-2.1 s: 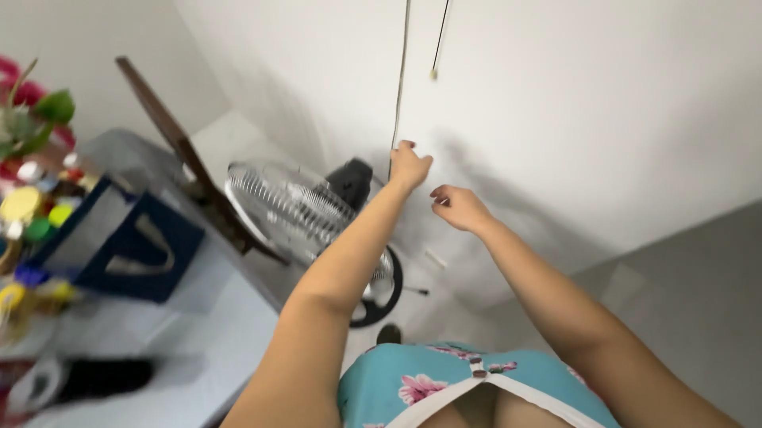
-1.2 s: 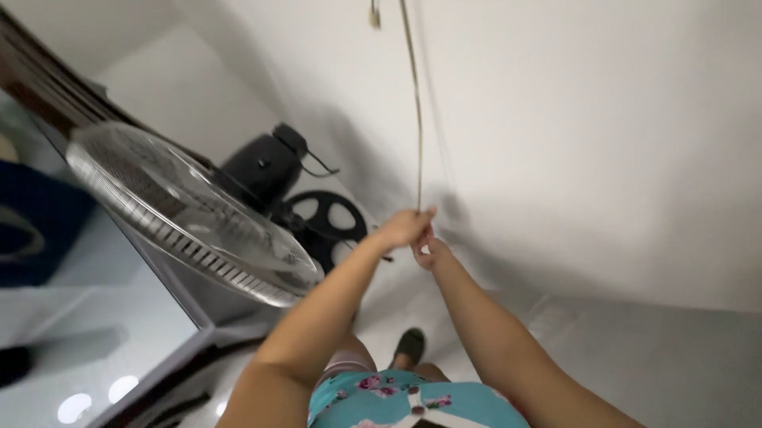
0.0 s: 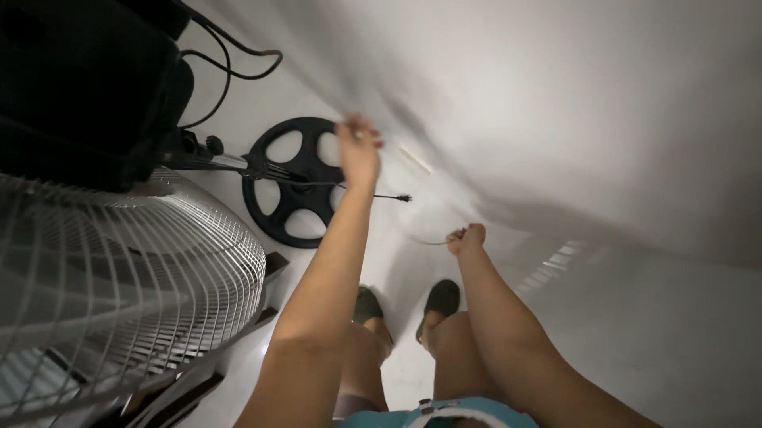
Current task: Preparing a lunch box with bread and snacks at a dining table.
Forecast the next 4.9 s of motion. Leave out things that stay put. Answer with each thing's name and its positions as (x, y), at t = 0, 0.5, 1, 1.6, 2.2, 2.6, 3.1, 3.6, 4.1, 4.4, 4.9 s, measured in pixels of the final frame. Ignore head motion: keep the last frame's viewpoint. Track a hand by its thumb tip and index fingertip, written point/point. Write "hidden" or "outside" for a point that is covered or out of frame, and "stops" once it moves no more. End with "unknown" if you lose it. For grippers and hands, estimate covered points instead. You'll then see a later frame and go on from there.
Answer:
beige power cord with plug: (411, 235) (318, 178) (324, 150) (321, 159) hidden hidden hidden hidden hidden hidden hidden
left hand: (347, 120)/(357, 121) (382, 194)/(359, 175) (374, 192)/(366, 177) (374, 197)/(372, 187) (477, 204)/(474, 189) unknown
right hand: (465, 227)/(466, 229) (407, 168)/(403, 170) (404, 157)/(403, 156) (413, 152)/(412, 153) (414, 107)/(396, 109) unknown

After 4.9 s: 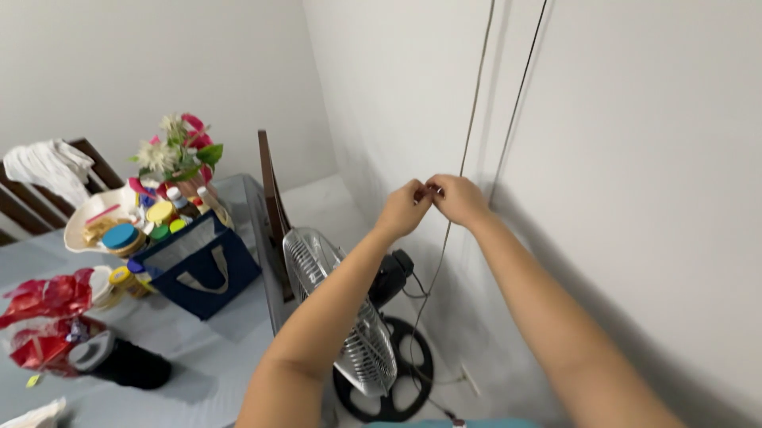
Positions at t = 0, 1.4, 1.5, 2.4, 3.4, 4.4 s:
left hand: (430, 201)/(424, 195) (474, 106)/(463, 85) (451, 180)/(449, 172) (371, 284)/(369, 276) (322, 232)/(316, 221) outside
right hand: (428, 196)/(428, 191) (487, 81)/(485, 62) (461, 147)/(459, 137) (382, 296)/(383, 306) (351, 276)/(351, 270) (167, 369)/(162, 346)

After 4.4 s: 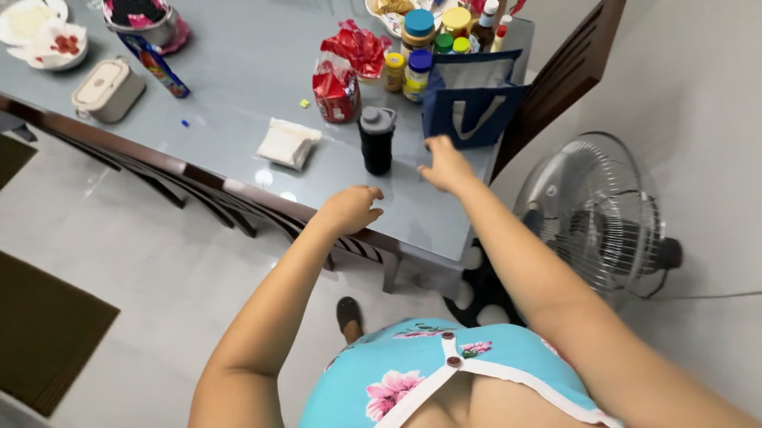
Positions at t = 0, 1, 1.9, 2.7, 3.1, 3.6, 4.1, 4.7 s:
navy insulated lunch bag: (470, 101) (458, 134) (432, 167) stops
black water bottle with gray lid: (376, 140) (380, 131) (385, 113) stops
red bread bag: (345, 74) (345, 74) (345, 74) (355, 78) (311, 45) (283, 72) (252, 65) (249, 68)
left hand: (379, 213)/(380, 197) (386, 141)/(378, 108) (340, 134)/(345, 121) (294, 116)/(302, 106) (313, 63)/(315, 55) (280, 65)/(282, 51) (221, 75)/(202, 4) (225, 100)/(215, 43)
right hand: (421, 168)/(426, 146) (432, 144)/(441, 148) (334, 120)/(348, 122) (346, 86)/(358, 89) (301, 59)/(315, 46) (267, 87)/(270, 54) (270, 72)/(278, 73) (262, 55)/(269, 71)

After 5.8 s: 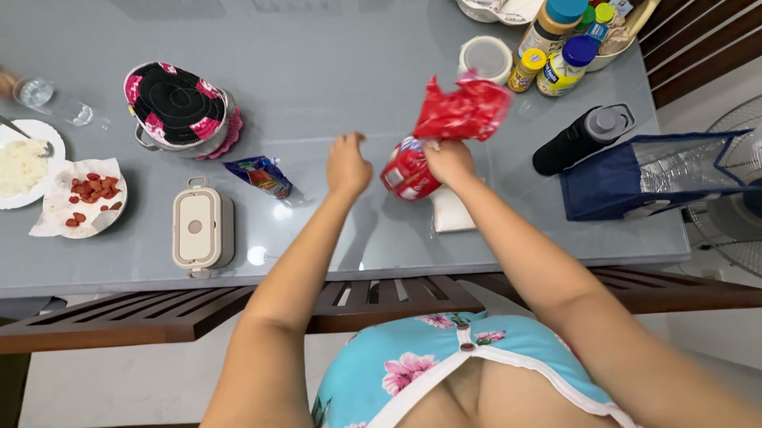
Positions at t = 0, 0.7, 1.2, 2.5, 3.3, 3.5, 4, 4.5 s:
red bread bag: (438, 140) (450, 132) (480, 150) (478, 131) (417, 146) stops
small yellow bread clip: hidden hidden hidden (413, 142) (400, 160) (397, 156) (399, 155) (399, 161)
left hand: (362, 164)/(360, 143) (414, 137)/(401, 120) (445, 182)/(458, 125) (413, 146)/(411, 146) (402, 164)/(400, 159) (394, 159)/(398, 153) (393, 153)/(393, 153) (399, 166)/(396, 162)
right hand: (423, 145)/(429, 140) (443, 135)/(445, 146) (464, 139)/(473, 125) (480, 125)/(477, 145) (409, 150)/(409, 159) (402, 151)/(401, 154) stops

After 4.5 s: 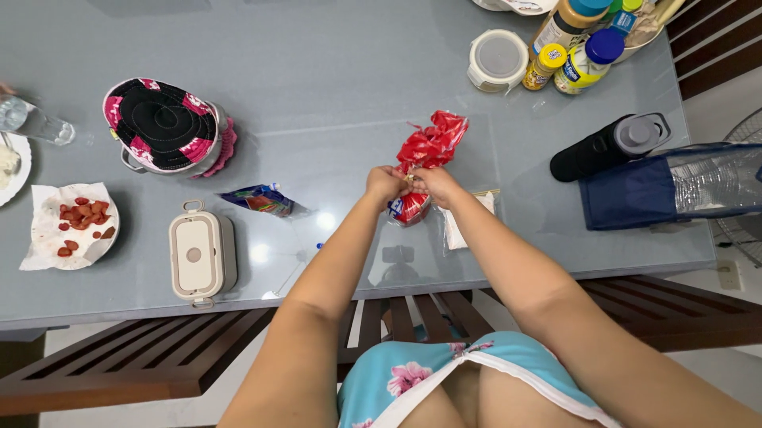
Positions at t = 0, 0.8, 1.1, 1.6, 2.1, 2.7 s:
red bread bag: (421, 166) (427, 161) (459, 138) (589, 7) (554, 2) (517, 33)
small yellow bread clip: (407, 178) (407, 170) (434, 144) hidden hidden hidden
left hand: (407, 182)/(404, 179) (424, 214)/(410, 171) (439, 193)/(436, 146) (548, 74)/(540, 18) (519, 83)/(503, 17) (381, 244)/(370, 222)
right hand: (412, 169)/(405, 172) (417, 158)/(411, 165) (450, 131)/(439, 143) (561, 85)/(551, 88) (522, 125)/(515, 126) (388, 202)/(389, 200)

